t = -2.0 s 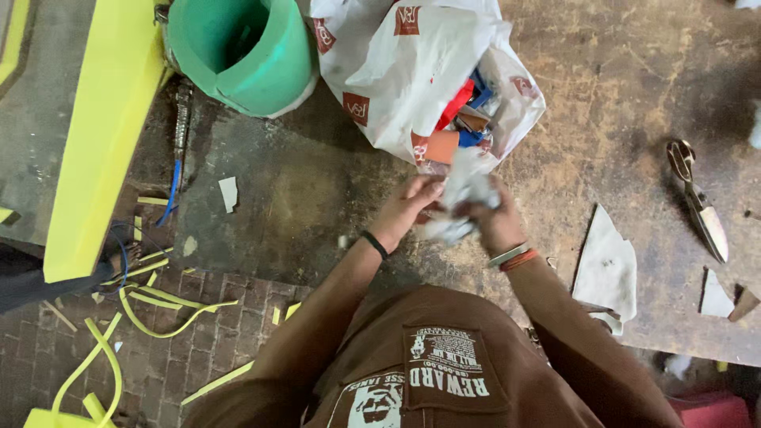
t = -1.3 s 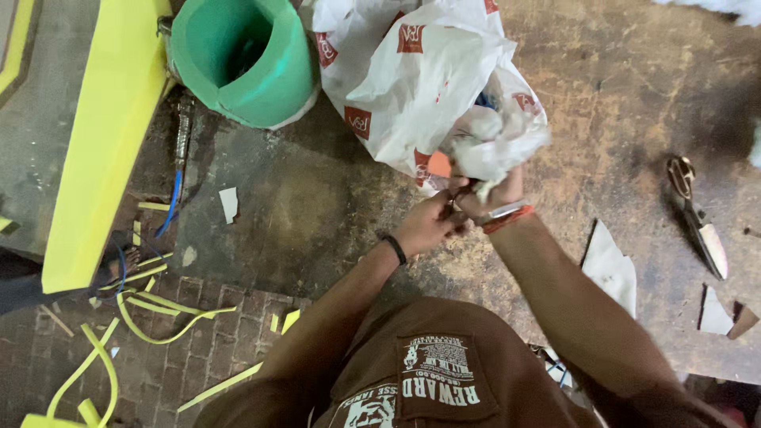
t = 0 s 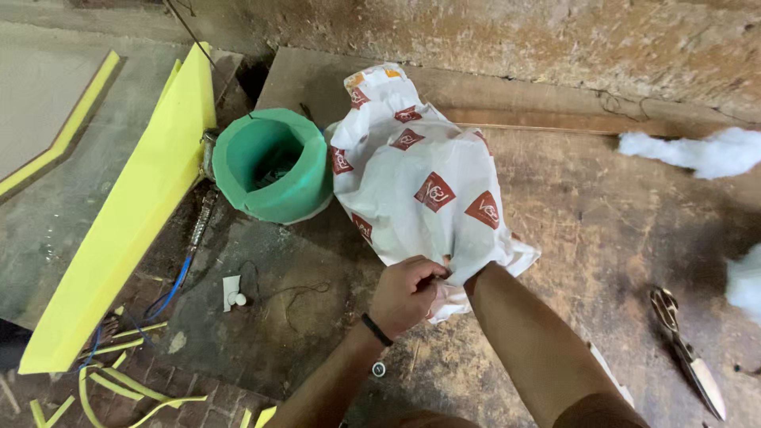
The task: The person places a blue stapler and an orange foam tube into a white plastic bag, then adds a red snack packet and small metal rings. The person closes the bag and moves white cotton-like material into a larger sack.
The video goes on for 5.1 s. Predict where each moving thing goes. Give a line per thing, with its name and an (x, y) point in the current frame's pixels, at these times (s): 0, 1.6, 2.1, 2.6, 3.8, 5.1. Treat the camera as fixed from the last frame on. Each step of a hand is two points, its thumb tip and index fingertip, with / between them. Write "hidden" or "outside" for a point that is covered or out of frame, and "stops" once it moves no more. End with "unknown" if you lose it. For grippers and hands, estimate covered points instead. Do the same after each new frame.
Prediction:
white plastic bag with red logos: (422, 190) (434, 187) (433, 193) (442, 200) (428, 197) (467, 228)
left hand: (431, 276)/(440, 271) (438, 281)/(444, 275) (430, 320)/(445, 311) (432, 326)/(446, 306) (410, 309)/(412, 291) (464, 331)/(459, 312)
right hand: (424, 226)/(422, 211) (597, 360)/(591, 353) unknown

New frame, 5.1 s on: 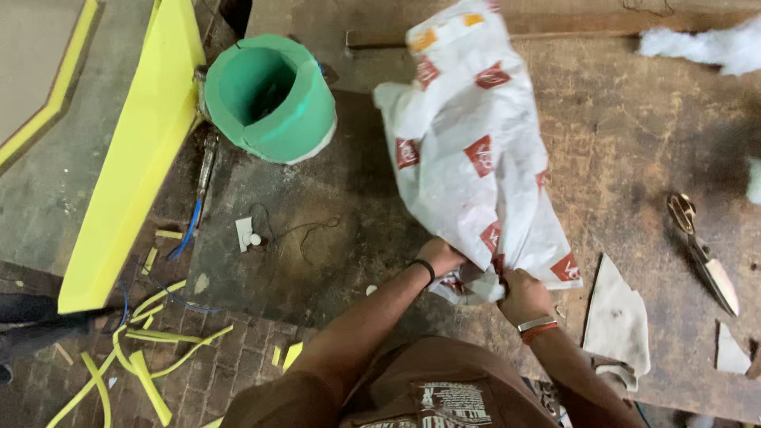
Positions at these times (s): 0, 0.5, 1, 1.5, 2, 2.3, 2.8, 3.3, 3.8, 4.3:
white plastic bag with red logos: (476, 155) (479, 132) (484, 119) (487, 119) (492, 131) (486, 147) (479, 150) (475, 135) (475, 134) (480, 132)
small round metal button cap: (371, 290) (371, 290) (347, 276) (329, 266) (336, 271) (336, 271) (336, 271) hidden hidden hidden
left hand: (475, 256)/(469, 240) (463, 273)/(445, 254) (363, 275)/(353, 259) (332, 254)/(331, 251) (372, 258)/(372, 256) (420, 244)/(404, 227) (449, 258)/(413, 249) (466, 256)/(457, 254) (483, 244)/(487, 252) (484, 247)/(476, 245)
right hand: (497, 287)/(502, 276) (493, 255)/(517, 234) (485, 260)/(520, 226) (486, 259)/(503, 241) (506, 269)/(534, 237) (522, 279)/(556, 247) (516, 262)/(532, 249) (501, 261)/(507, 267) (495, 262)/(498, 253) (480, 302)/(475, 277)

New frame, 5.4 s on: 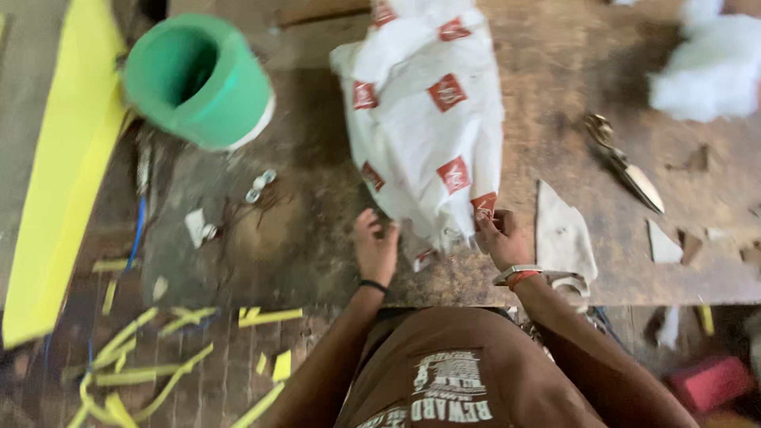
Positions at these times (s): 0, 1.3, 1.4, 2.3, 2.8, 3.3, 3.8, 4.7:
white plastic bag with red logos: (426, 125) (402, 109) stops
large off-white fabric scrap: (564, 238) outside (712, 186) outside stops
large clump of white cotton: (708, 71) (708, 71) (708, 71) (666, 67) (649, 71) (631, 104) (744, 230) hidden
small elongated clump of white cotton: outside outside outside outside outside (635, 44) (706, 190) hidden
left hand: (395, 223)/(370, 211) (550, 289)/(547, 280) (526, 300)/(529, 280) (524, 201)/(517, 191) (572, 67)/(570, 10) (657, 100)/(635, 56) (687, 267)/(701, 258) outside
right hand: (482, 214)/(484, 215) (720, 241)/(715, 239) (688, 230)/(684, 215) (640, 107)/(673, 44) (650, 80)/(660, 48) (622, 114)/(644, 85) (748, 238)/(751, 222) unknown

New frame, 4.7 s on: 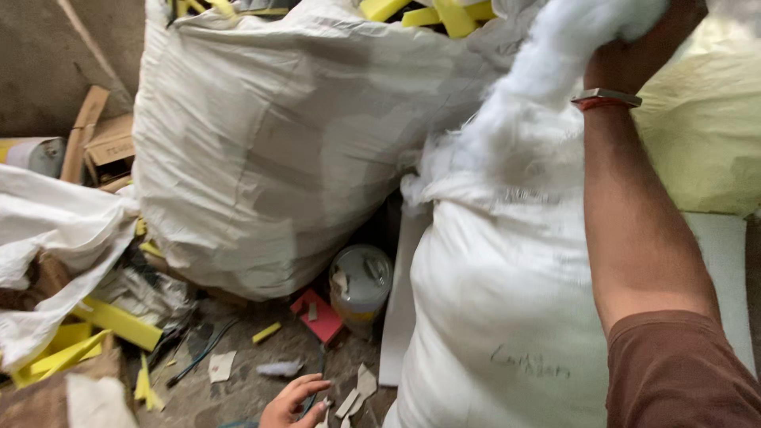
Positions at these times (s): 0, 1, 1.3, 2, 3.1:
large clump of white cotton: (583, 36) (574, 117) (568, 45) (579, 66) hidden
left hand: (320, 404)/(326, 383) (347, 349)/(344, 326) (419, 182)/(418, 158) (368, 285)/(369, 266) outside
right hand: (609, 51)/(630, 25) (616, 104)/(630, 93) (617, 25)/(608, 13) (508, 94)/(512, 74) outside

